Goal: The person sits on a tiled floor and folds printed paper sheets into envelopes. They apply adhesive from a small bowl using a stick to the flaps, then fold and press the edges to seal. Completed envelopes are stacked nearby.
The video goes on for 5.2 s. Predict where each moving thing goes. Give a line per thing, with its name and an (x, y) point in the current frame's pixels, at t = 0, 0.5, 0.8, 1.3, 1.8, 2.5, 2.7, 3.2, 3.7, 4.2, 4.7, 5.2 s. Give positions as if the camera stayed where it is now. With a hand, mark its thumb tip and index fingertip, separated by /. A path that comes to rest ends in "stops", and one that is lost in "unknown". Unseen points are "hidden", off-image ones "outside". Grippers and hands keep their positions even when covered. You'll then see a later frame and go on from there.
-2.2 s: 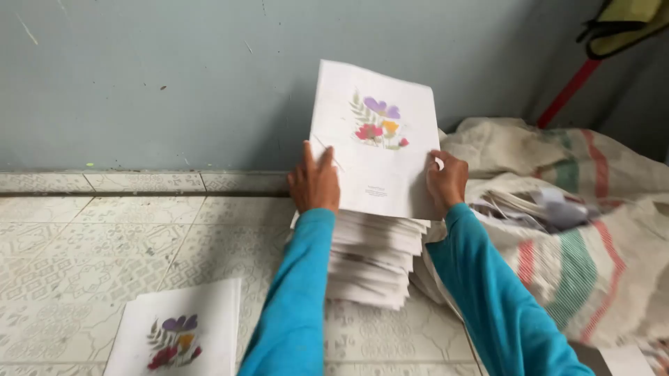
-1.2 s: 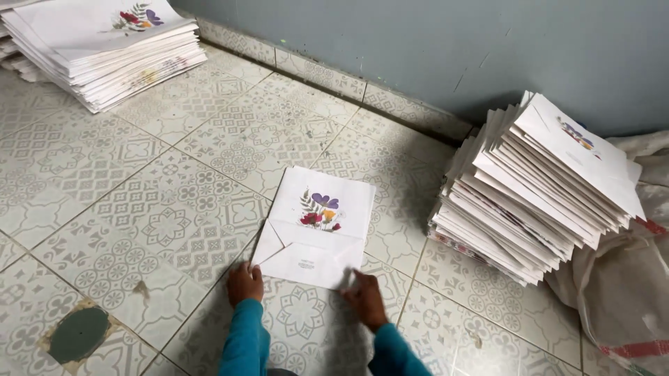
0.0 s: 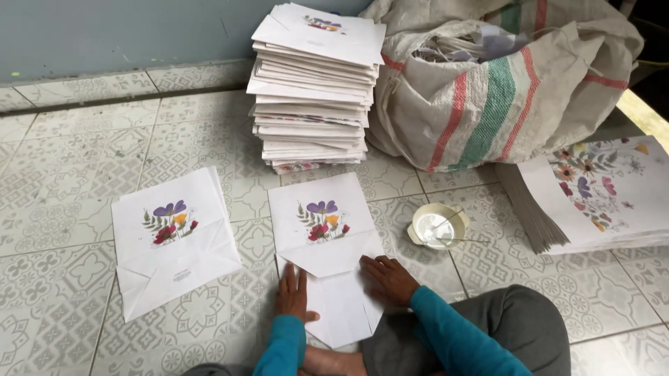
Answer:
thin glue stick: (463, 240) (463, 240) (463, 240) (454, 240) (457, 236) (446, 250) (410, 238) (298, 242) (292, 252) (301, 243) (333, 226) (347, 224)
left hand: (314, 315)/(302, 269) (316, 303)/(301, 246) (316, 306)/(302, 250) (294, 282)/(306, 254) (313, 308)/(304, 254) (302, 273)/(305, 254) (316, 312)/(304, 256) (318, 310)/(305, 256) (308, 287)/(310, 257) (309, 282)/(307, 260) (302, 289)/(307, 261) (298, 291)/(310, 260)
right hand: (368, 291)/(360, 267) (367, 288)/(343, 233) (369, 292)/(348, 236) (471, 244)/(465, 243) (479, 247)/(472, 243) (469, 261)/(466, 256) (422, 247)/(420, 238) (324, 253)/(321, 246) (318, 258)/(314, 255) (325, 251)/(321, 246) (349, 230)/(348, 223) (367, 234)/(363, 232)

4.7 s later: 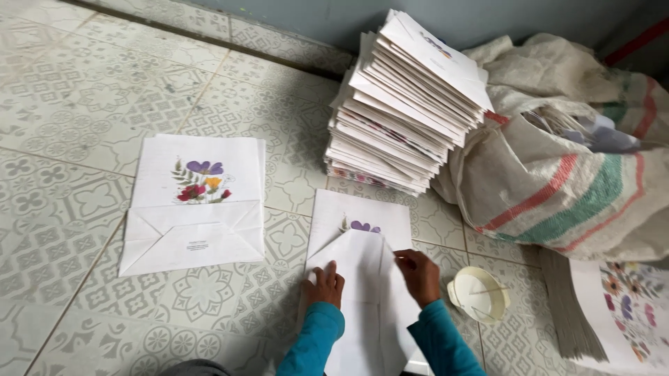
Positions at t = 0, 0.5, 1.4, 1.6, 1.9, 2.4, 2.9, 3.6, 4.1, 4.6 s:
thin glue stick: (391, 254) (395, 254) (411, 275) (410, 273) (402, 262) (494, 312) (506, 319) outside (423, 373) (427, 371)
left hand: (319, 300)/(334, 273) (314, 301)/(336, 272) (316, 301)/(336, 273) (312, 301)/(336, 275) (309, 298)/(334, 272) (321, 323)/(335, 273) (332, 335)/(333, 301) (383, 371)/(386, 359) stops
right hand: (398, 262)/(398, 253) (406, 269)/(402, 266) (424, 293)/(419, 288) (422, 290)/(418, 287) (413, 280)/(406, 276) (505, 329)/(497, 318) (517, 336)/(511, 327) outside outside/(435, 375) outside/(436, 369)

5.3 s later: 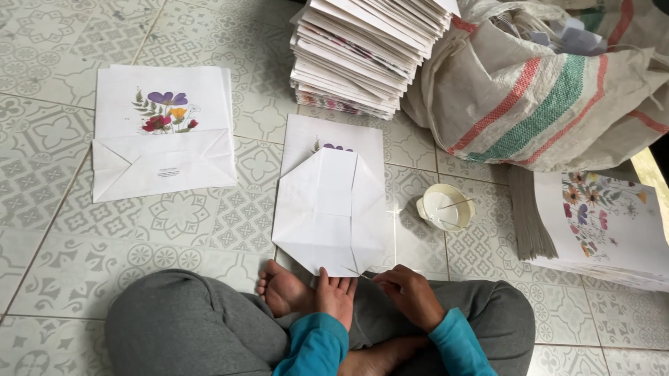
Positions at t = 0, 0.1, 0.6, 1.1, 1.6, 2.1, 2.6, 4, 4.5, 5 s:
thin glue stick: (362, 275) (349, 278) (358, 273) (449, 230) (444, 232) (425, 256) (366, 284) (344, 259) (334, 260) (337, 265)
left hand: (318, 270)/(337, 262) (315, 272)/(339, 264) (312, 273)/(333, 263) (314, 269)/(333, 262) (317, 268)/(336, 262) (323, 268)/(342, 261) (327, 269)/(347, 263) (318, 265)/(332, 254) (304, 266)/(315, 255) (323, 267)/(322, 252)
right hand: (383, 290)/(376, 282) (373, 289)/(366, 283) (378, 290)/(371, 284) (462, 246)/(460, 236) (464, 244)/(461, 240) (436, 269)/(432, 257) (375, 306)/(372, 295) (363, 276)/(358, 268) (346, 272)/(342, 267) (350, 275)/(345, 271)

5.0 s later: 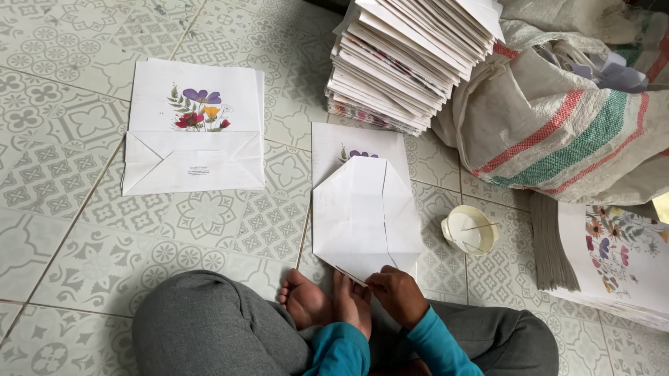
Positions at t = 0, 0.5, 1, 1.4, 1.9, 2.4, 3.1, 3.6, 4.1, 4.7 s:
white paper bag with flower print: (364, 205) (366, 207) (368, 209) (368, 210) (373, 208) (370, 211) (372, 190) (353, 227) (391, 189) outside
thin glue stick: (352, 276) (366, 284) (373, 287) (374, 288) (481, 244) (483, 258) stops
left hand: (346, 279)/(344, 263) (357, 282)/(341, 265) (363, 286)/(341, 265) (363, 290)/(341, 267) (341, 266)/(329, 237) (322, 218)/(347, 193) (351, 229)/(354, 203) (306, 250)/(294, 237) (309, 215)/(304, 192) outside
right hand: (373, 290)/(367, 285) (390, 300)/(384, 295) (396, 307)/(391, 302) (397, 306)/(392, 302) (505, 256)/(501, 254) (424, 318)/(407, 288) (360, 229)/(378, 201) (385, 252)/(411, 226) (434, 227)/(458, 199) (463, 17)/(486, 12)

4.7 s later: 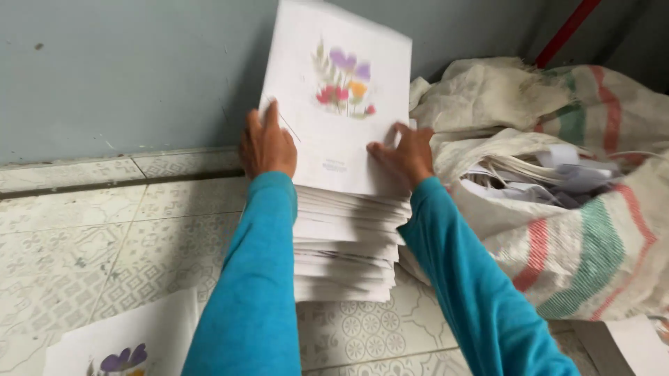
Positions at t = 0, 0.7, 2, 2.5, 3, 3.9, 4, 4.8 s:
white paper bag with flower print: (337, 102) (350, 128) stops
white paper bag with flower print: (125, 350) (125, 350) outside outside outside (359, 361) (359, 368) outside
thin glue stick: outside outside outside outside outside outside outside (456, 363)
left hand: (286, 134)/(274, 110) (226, 231)/(203, 207) outside outside outside outside outside outside
right hand: (371, 148)/(394, 130) (365, 208)/(376, 179) outside outside outside outside outside (473, 373)/(468, 367)

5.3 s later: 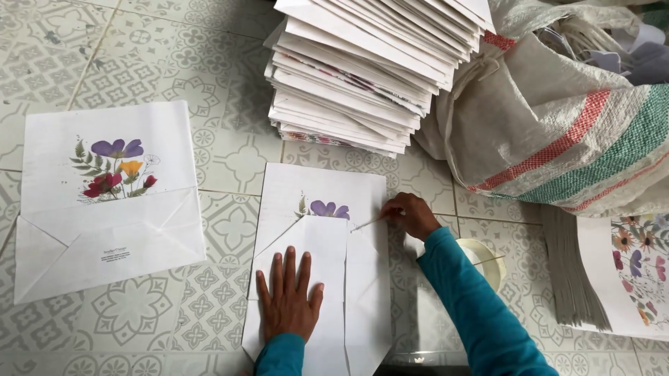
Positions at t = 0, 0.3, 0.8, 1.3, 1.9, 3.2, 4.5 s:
thin glue stick: (368, 222) (367, 223) (384, 246) (338, 237) (312, 240) (294, 260) (493, 309)
left hand: (320, 286)/(304, 252) (320, 286)/(304, 252) (321, 286)/(306, 251) (323, 282)/(295, 256) (318, 284)/(295, 260) (319, 287)/(294, 267) (312, 287)/(289, 267)
right hand: (391, 217)/(383, 214) (390, 219)/(384, 215) (404, 230)/(396, 230) (362, 246)/(358, 240) (333, 262)/(328, 253) (319, 270)/(314, 266) (511, 329)/(506, 320)

